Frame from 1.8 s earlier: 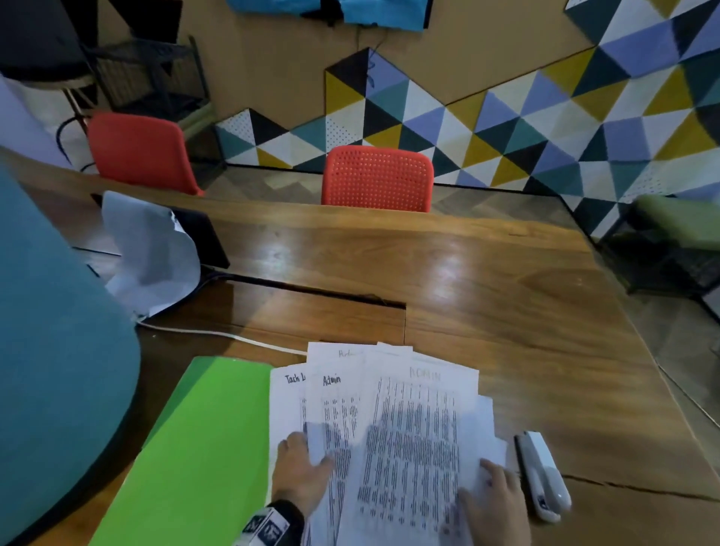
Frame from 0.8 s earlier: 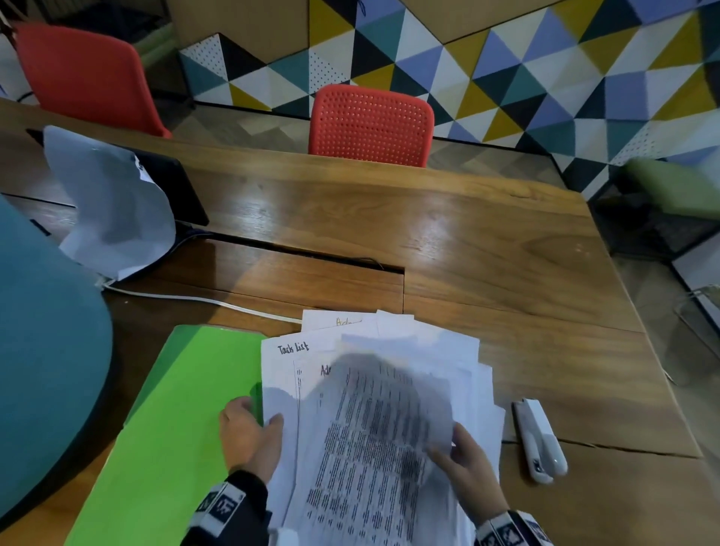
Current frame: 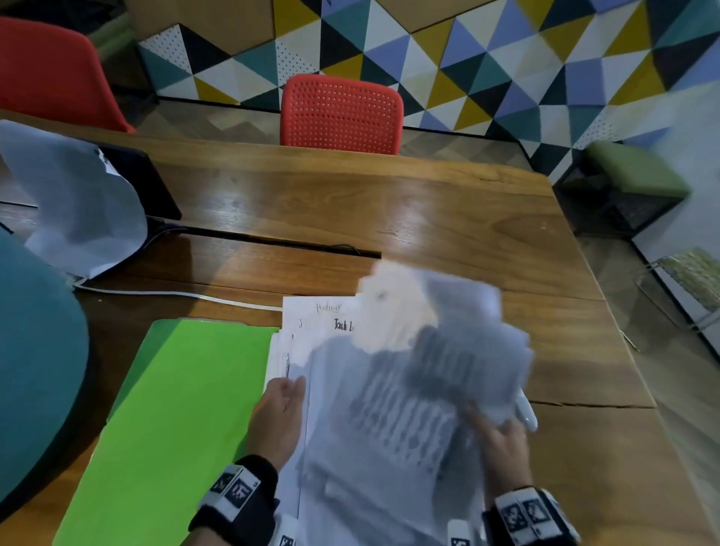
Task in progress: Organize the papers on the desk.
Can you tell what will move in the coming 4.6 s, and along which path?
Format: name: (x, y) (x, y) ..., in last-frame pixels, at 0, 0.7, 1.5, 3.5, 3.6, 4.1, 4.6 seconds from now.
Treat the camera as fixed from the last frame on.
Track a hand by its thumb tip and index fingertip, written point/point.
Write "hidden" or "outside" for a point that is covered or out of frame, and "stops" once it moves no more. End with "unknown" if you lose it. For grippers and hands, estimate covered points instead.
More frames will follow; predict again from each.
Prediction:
stack of printed white papers: (399, 408) (445, 424) (376, 411) (382, 410) (373, 411) (364, 402) (357, 424)
left hand: (306, 378)/(301, 389) (304, 388)/(301, 403) (450, 415)/(443, 437) (368, 364)/(364, 350) (309, 356)/(295, 339) (300, 393)/(297, 394) (311, 417)/(291, 396)
right hand: (463, 403)/(462, 409) (530, 439)/(534, 436) (437, 403)/(423, 409) (431, 403)/(433, 409) (427, 416)/(436, 417) (406, 434)/(401, 408) (396, 462)/(393, 446)

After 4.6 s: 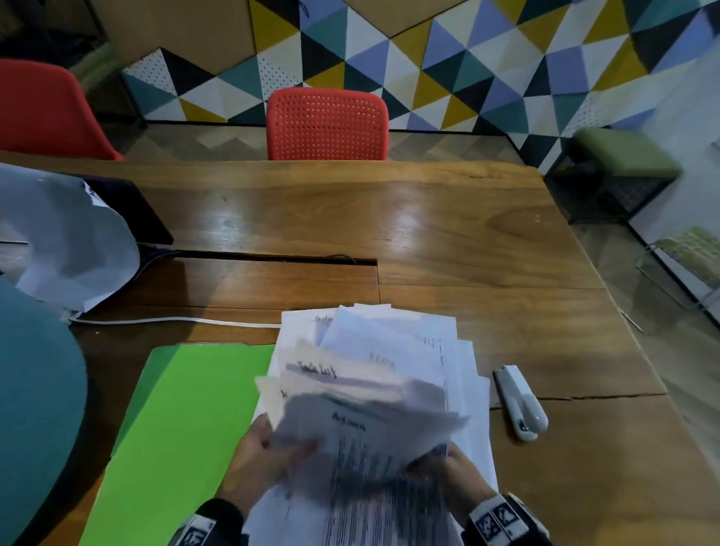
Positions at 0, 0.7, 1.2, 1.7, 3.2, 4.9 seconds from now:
stack of printed white papers: (366, 439) (377, 455) (380, 457) (414, 455) (394, 444) (369, 436)
left hand: (318, 436)/(297, 415) (298, 435)/(307, 442) (304, 466)/(307, 466) (296, 407)/(286, 425) (242, 372)/(224, 392) (341, 428)/(301, 403)
right hand: (408, 476)/(403, 459) (433, 457)/(436, 455) (452, 447)/(452, 443) (481, 433)/(478, 431) (469, 429)/(465, 415) (398, 472)/(394, 439)

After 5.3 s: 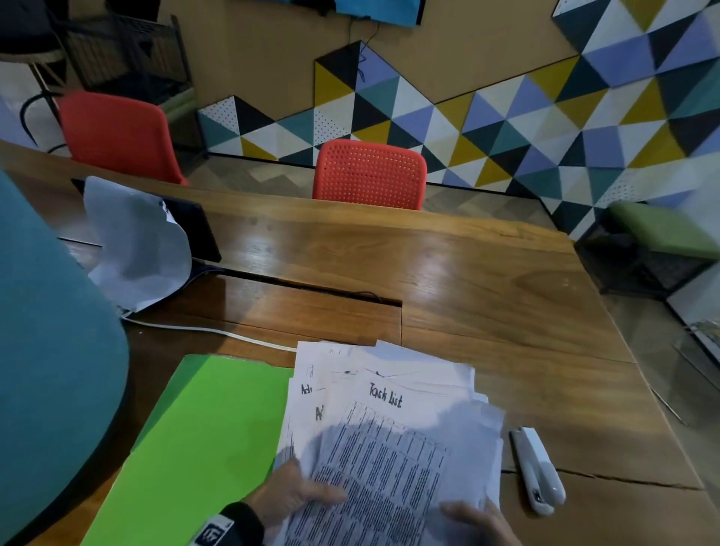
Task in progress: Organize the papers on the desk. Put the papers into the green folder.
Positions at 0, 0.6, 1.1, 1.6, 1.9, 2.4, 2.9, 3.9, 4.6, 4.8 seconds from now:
stack of printed white papers: (388, 462) (380, 465) (357, 462) (378, 468) (360, 470) (410, 476) (385, 476) (407, 399) (411, 492) (415, 486)
left hand: (358, 496)/(335, 432) (296, 447)/(292, 436) (279, 405)/(280, 416) (322, 439)/(297, 413) (305, 457)/(286, 436) (323, 453)/(296, 425) (348, 454)/(312, 434) (371, 425)/(370, 385) (389, 460)/(359, 436) (383, 463)/(341, 434)
right hand: (440, 523)/(430, 467) (430, 510)/(433, 483) (387, 516)/(373, 482) (407, 486)/(426, 474) (387, 479)/(400, 480) (481, 503)/(495, 488) (447, 500)/(462, 477) (450, 442)/(456, 420) (450, 495)/(479, 496) (459, 506)/(463, 507)

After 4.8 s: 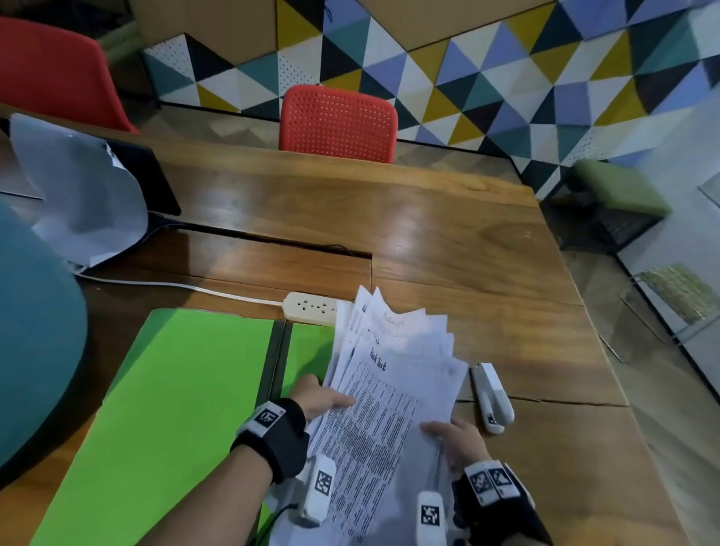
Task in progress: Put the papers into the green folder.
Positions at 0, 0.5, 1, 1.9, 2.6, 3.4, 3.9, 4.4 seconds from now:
stack of printed white papers: (382, 417) (386, 309) (384, 295) (395, 350) (386, 413) (380, 329) (389, 334) (392, 335)
left hand: (353, 398)/(313, 377) (339, 345)/(333, 297) (339, 308)/(329, 277) (245, 307)/(268, 304) (314, 373)/(289, 366) (316, 341)/(303, 314) (319, 331)/(302, 299) (319, 328)/(306, 314)
right hand: (422, 430)/(425, 431) (438, 357)/(445, 321) (388, 359)/(409, 343) (469, 390)/(466, 377) (445, 446)/(442, 434) (436, 381)/(443, 363) (442, 385)/(464, 357) (454, 390)/(466, 355)

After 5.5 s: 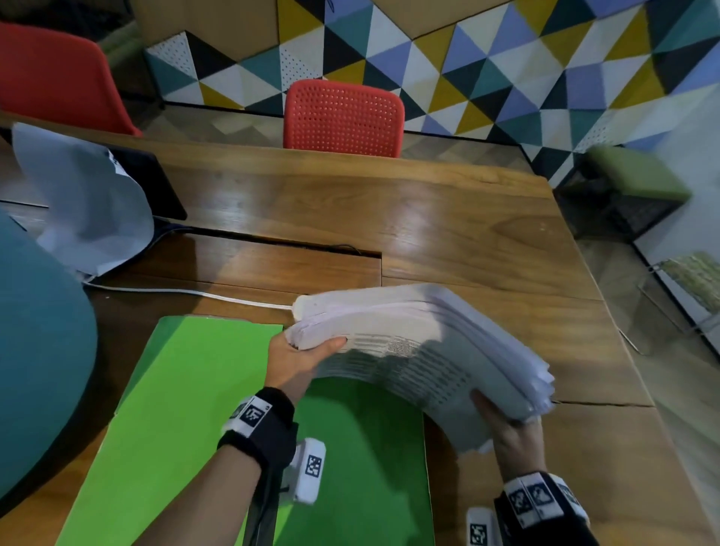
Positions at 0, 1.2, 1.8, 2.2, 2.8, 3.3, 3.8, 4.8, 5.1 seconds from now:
stack of printed white papers: (419, 351) (419, 359) (432, 347) (423, 327) (406, 337) (423, 349) (422, 372) (429, 355) (420, 317)
left hand: (345, 349)/(334, 324) (343, 274)/(305, 272) (353, 314)/(332, 283) (349, 328)/(334, 308) (354, 327)/(343, 310) (332, 347)/(319, 313) (354, 352)/(333, 327) (394, 297)/(396, 250) (369, 319)/(341, 285)
right hand: (474, 400)/(490, 367) (482, 418)/(498, 389) (515, 406)/(520, 375) (491, 381)/(504, 355) (502, 355)/(503, 329) (513, 387)/(527, 362) (491, 417)/(501, 388) (459, 337)/(509, 370) (470, 347)/(469, 357)

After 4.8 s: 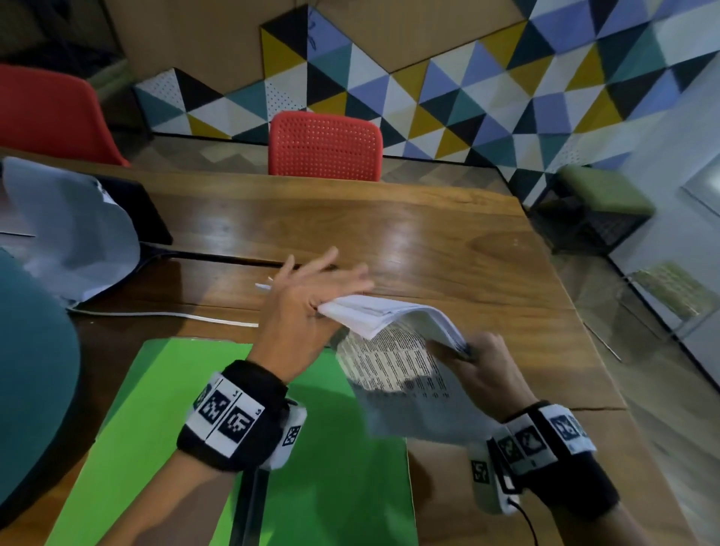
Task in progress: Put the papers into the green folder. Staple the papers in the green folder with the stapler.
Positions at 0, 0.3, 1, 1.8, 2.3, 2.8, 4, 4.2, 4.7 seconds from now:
stack of printed white papers: (399, 360) (392, 326) (381, 346) (375, 341) (391, 321) (375, 339) (353, 471) (357, 463) (355, 453)
left hand: (363, 306)/(365, 264) (343, 329)/(319, 300) (346, 346)/(334, 326) (343, 348)/(334, 329) (354, 329)/(344, 321) (343, 371)/(337, 362) (313, 358)/(291, 351) (316, 360)/(299, 352) (315, 352)/(318, 363)
right hand: (429, 344)/(473, 371) (437, 351)/(438, 362) (439, 322)/(493, 273) (415, 320)/(426, 269) (407, 349)/(416, 348) (382, 389)/(392, 382) (402, 405)/(413, 402) (392, 396)/(407, 413) (395, 362)/(394, 362)

